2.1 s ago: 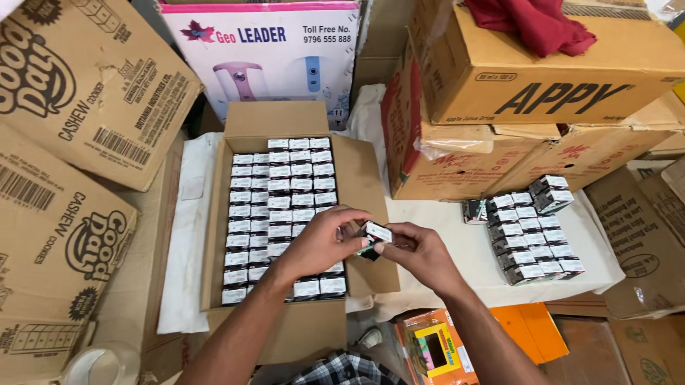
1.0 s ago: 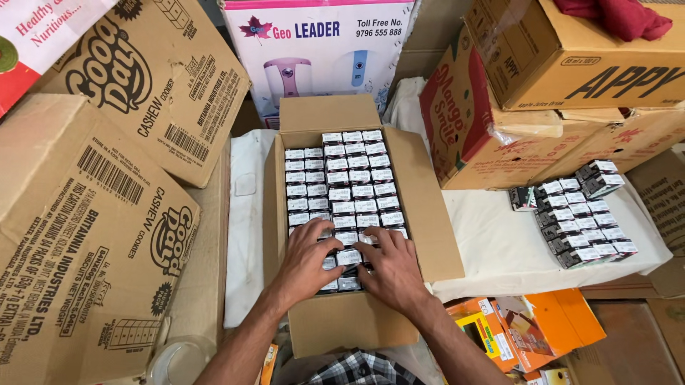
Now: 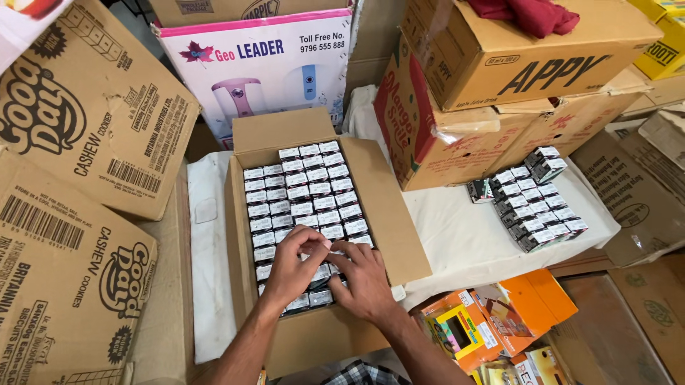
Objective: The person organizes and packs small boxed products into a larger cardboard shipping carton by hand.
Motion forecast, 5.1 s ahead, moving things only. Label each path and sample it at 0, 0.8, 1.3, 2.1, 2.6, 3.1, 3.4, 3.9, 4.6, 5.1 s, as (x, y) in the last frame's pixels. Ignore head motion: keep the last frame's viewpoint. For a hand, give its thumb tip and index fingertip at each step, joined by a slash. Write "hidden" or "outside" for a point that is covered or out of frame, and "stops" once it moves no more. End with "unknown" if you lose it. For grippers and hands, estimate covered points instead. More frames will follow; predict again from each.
small black box with white label: (551, 169) (551, 169) (551, 169) (545, 174) (487, 198) (403, 231) (355, 259) (322, 286) (325, 291) (319, 289)
left hand: (327, 244)/(328, 248) (489, 204)/(492, 205) (543, 178)/(535, 174) (556, 153)/(558, 160) (473, 188)/(486, 189) (402, 245)/(396, 224) (347, 275)/(345, 240) (309, 307)/(313, 279) (319, 302)/(324, 287) (418, 245)/(415, 227)
right hand: (336, 278)/(323, 253) (521, 215)/(521, 194) (576, 184)/(586, 173) (559, 183)/(565, 165) (506, 205)/(507, 182) (420, 244)/(416, 215) (373, 278)/(367, 251) (336, 301)/(332, 273) (345, 303)/(339, 268) (436, 240)/(432, 219)

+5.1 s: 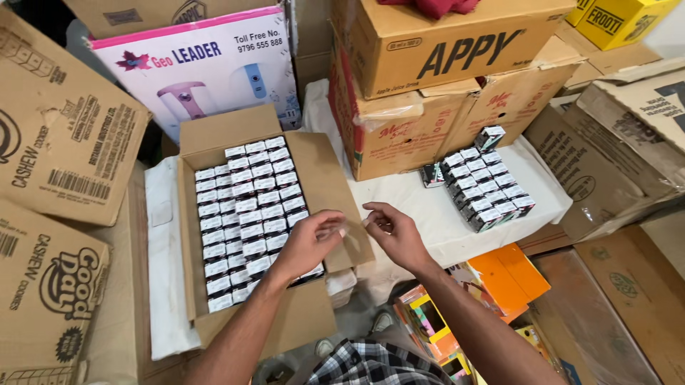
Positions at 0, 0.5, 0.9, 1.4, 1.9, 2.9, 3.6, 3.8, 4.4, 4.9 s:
small black box with white label: (490, 137) (490, 137) (490, 137) (492, 137) (477, 152) (272, 191) (205, 157) (203, 158) (210, 159) (211, 162)
left hand: (344, 234)/(345, 217) (453, 202)/(454, 173) (502, 166)/(477, 151) (492, 138)/(478, 141) (469, 156)/(467, 148) (252, 199)/(256, 184) (168, 164)/(190, 163) (167, 166)/(189, 166) (179, 167)/(197, 168) (196, 175)/(205, 167)
right hand: (368, 228)/(364, 208) (479, 191)/(481, 175) (508, 161)/(513, 149) (500, 147)/(500, 136) (486, 149)/(487, 143) (272, 206)/(277, 180) (206, 164)/(204, 144) (202, 163)/(199, 145) (208, 173)/(205, 161) (230, 177)/(224, 158)

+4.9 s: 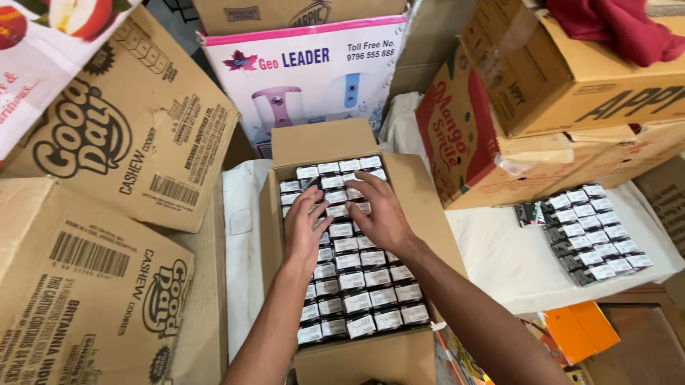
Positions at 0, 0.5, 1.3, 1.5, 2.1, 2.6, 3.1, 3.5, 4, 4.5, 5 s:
small black box with white label: (595, 274) (595, 274) (599, 274) (589, 281) (559, 265) (451, 230) (344, 212) (309, 195) stops
left hand: (312, 198)/(315, 186) (490, 235)/(499, 234) (625, 273)/(596, 277) (626, 273)/(590, 277) (559, 257)/(561, 261) (435, 238)/(445, 224) (301, 234)/(321, 212) (280, 204)/(290, 197) (281, 197)/(297, 196) (286, 199)/(298, 198) (357, 219)/(356, 197)
right hand: (349, 204)/(345, 183) (519, 253)/(514, 238) (624, 300)/(635, 282) (607, 303)/(620, 285) (566, 284)/(582, 268) (460, 254)/(470, 228) (353, 229)/(353, 199) (318, 202)/(312, 181) (319, 201)/(314, 184) (325, 206)/(323, 188) (382, 225)/(379, 203)

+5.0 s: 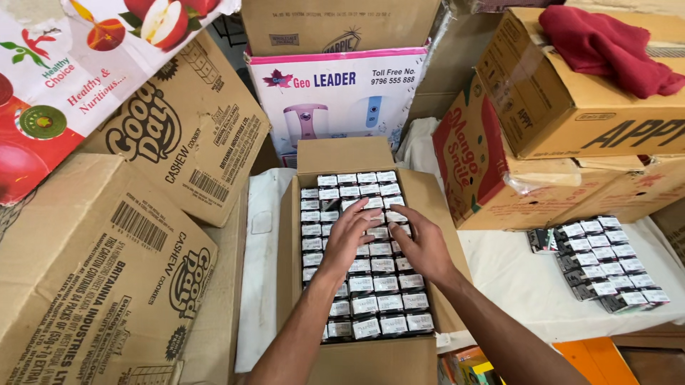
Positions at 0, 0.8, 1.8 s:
small black box with white label: (598, 290) (598, 290) (582, 301)
left hand: (368, 216)/(369, 198) (537, 286)/(535, 283) (592, 282)/(595, 292)
right hand: (391, 225)/(390, 205) (551, 306)/(546, 294) (605, 318)/(609, 294)

